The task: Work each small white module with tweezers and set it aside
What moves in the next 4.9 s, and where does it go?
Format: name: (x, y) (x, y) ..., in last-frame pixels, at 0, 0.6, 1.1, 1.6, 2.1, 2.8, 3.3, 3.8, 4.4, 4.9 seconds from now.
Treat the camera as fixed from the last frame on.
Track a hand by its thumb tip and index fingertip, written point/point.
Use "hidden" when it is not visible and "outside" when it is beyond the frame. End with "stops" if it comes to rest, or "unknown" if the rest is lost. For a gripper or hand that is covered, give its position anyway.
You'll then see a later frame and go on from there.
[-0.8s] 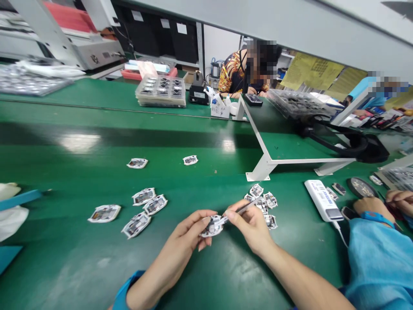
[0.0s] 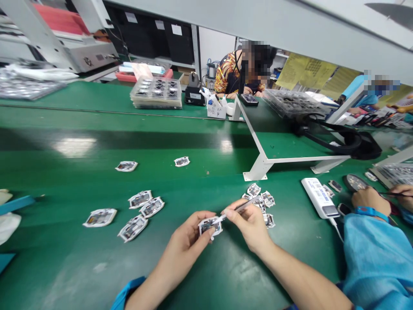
left hand: (219, 227)/(218, 220) (219, 229)/(217, 219) (220, 228)/(218, 219) (220, 223)/(218, 218) (212, 217)/(216, 215) (213, 223)/(217, 219) (216, 227)/(220, 220) (216, 230)/(221, 221) (216, 233)/(222, 222) (214, 220)/(217, 220)

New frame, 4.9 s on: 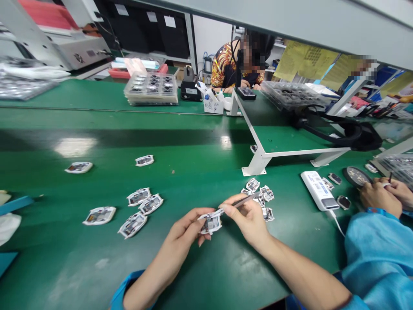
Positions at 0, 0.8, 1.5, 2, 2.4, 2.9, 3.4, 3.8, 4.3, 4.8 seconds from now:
small white module: (210, 222) (207, 228) stops
metal tweezers: (237, 203) (241, 225) (236, 216) (235, 214) (236, 215) (236, 215) (235, 216) (235, 212) (237, 214) (238, 216)
left hand: (211, 215)/(215, 215) (209, 213)/(211, 220) (211, 216)/(213, 225) (213, 216)/(213, 226) (215, 216)/(214, 227) (215, 217)/(213, 227) (215, 216)/(214, 226) (214, 216)/(215, 225) (216, 216)/(215, 226) (215, 215)/(217, 223)
right hand: (223, 207)/(224, 206) (217, 227)/(216, 227) (219, 220)/(218, 220) (219, 218)/(219, 218) (220, 219)/(219, 220) (220, 219)/(219, 221) (219, 220)/(218, 222) (222, 215)/(222, 216) (221, 217)/(220, 219) (220, 219)/(219, 221)

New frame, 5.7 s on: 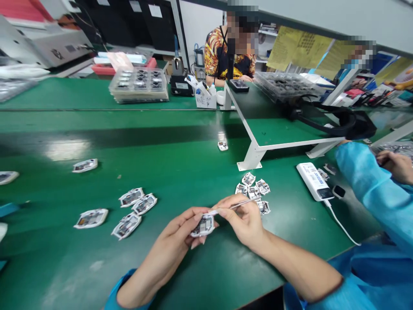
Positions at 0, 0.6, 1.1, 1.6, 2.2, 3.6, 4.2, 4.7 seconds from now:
metal tweezers: (235, 205) (233, 211) (233, 207) (232, 204) (233, 201) (232, 216) (229, 210) (229, 206)
left hand: (206, 212)/(212, 216) (208, 212)/(212, 215) (209, 209)/(211, 215) (207, 213)/(211, 210) (212, 218)/(212, 213) (207, 219)/(206, 217) (208, 221)/(208, 219) (207, 215)/(209, 219)
right hand: (217, 212)/(219, 210) (213, 216)/(212, 218) (214, 212)/(214, 213) (215, 209)/(215, 209) (215, 205)/(217, 205) (213, 221)/(211, 223) (213, 215)/(213, 215) (213, 214)/(214, 212)

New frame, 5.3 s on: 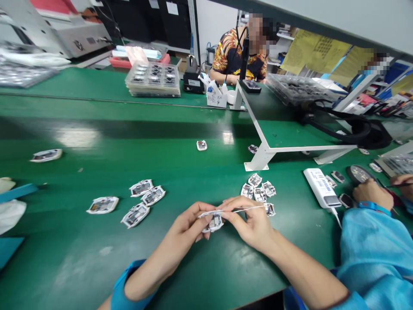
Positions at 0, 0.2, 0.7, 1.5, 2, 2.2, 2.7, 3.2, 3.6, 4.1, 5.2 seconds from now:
small white module: (212, 221) (215, 219) (216, 218) (197, 237) (208, 226) (203, 202) (177, 176) (147, 145) stops
small white module: (201, 146) (201, 146) (201, 146) (201, 146) (201, 146) (201, 146) (201, 146) (193, 154) (222, 217) (205, 218) (204, 218)
metal tweezers: (240, 210) (240, 204) (242, 207) (239, 208) (243, 211) (227, 204) (224, 207) (226, 209) (243, 209) (237, 213) (236, 215)
left hand: (216, 212)/(218, 215) (216, 212)/(217, 212) (216, 211)/(218, 214) (217, 226)/(217, 213) (219, 220)/(213, 207) (208, 201)/(205, 192) (186, 147)/(182, 137) (192, 162)/(189, 155) (217, 217)/(214, 196) (215, 221)/(214, 204) (219, 219)/(221, 210)
right hand: (223, 212)/(222, 213) (225, 209)/(225, 208) (223, 211)/(222, 213) (224, 211)/(223, 211) (224, 210)/(222, 210) (219, 207)/(218, 206) (214, 214)/(214, 209) (217, 211)/(215, 210) (223, 209)/(223, 207) (216, 216)/(217, 217) (212, 217)/(214, 219)

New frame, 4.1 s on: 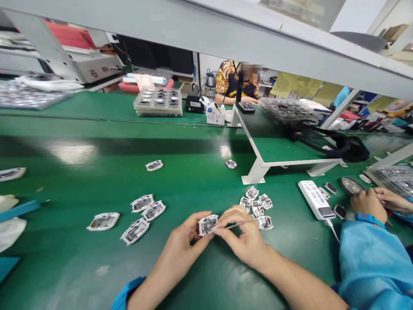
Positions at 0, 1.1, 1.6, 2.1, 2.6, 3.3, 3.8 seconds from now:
metal tweezers: (235, 225) (234, 226) (238, 211) (239, 210) (239, 209) (239, 211) (239, 213)
left hand: (214, 233)/(213, 217) (219, 231)/(220, 223) (212, 222)/(216, 221) (217, 228)/(216, 221) (216, 230)/(217, 221) (218, 231)/(218, 220) (215, 222)/(215, 220)
right hand: (216, 227)/(217, 229) (212, 229)/(214, 231) (219, 217)/(222, 218) (221, 216)/(223, 216) (221, 216)/(224, 215) (222, 216)/(224, 217) (220, 216)/(221, 219)

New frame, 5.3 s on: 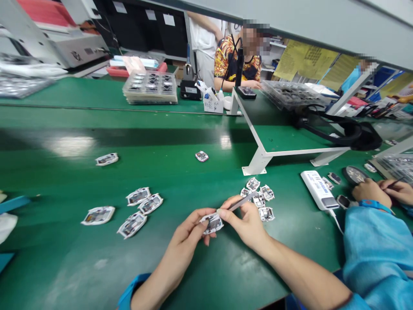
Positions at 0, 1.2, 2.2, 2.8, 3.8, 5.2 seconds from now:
small white module: (212, 223) (212, 223) (209, 222) (209, 228) (208, 231) (207, 227)
metal tweezers: (237, 204) (237, 205) (240, 203) (237, 210) (235, 214) (239, 215)
left hand: (212, 218)/(216, 214) (213, 223)/(216, 217) (207, 213)/(213, 211) (209, 214)/(213, 220) (211, 216)/(214, 224) (212, 219)/(214, 221)
right hand: (218, 210)/(221, 211) (218, 212)/(222, 211) (221, 208)/(223, 204) (217, 216)/(219, 215) (216, 221)/(217, 221) (218, 218)/(218, 219)

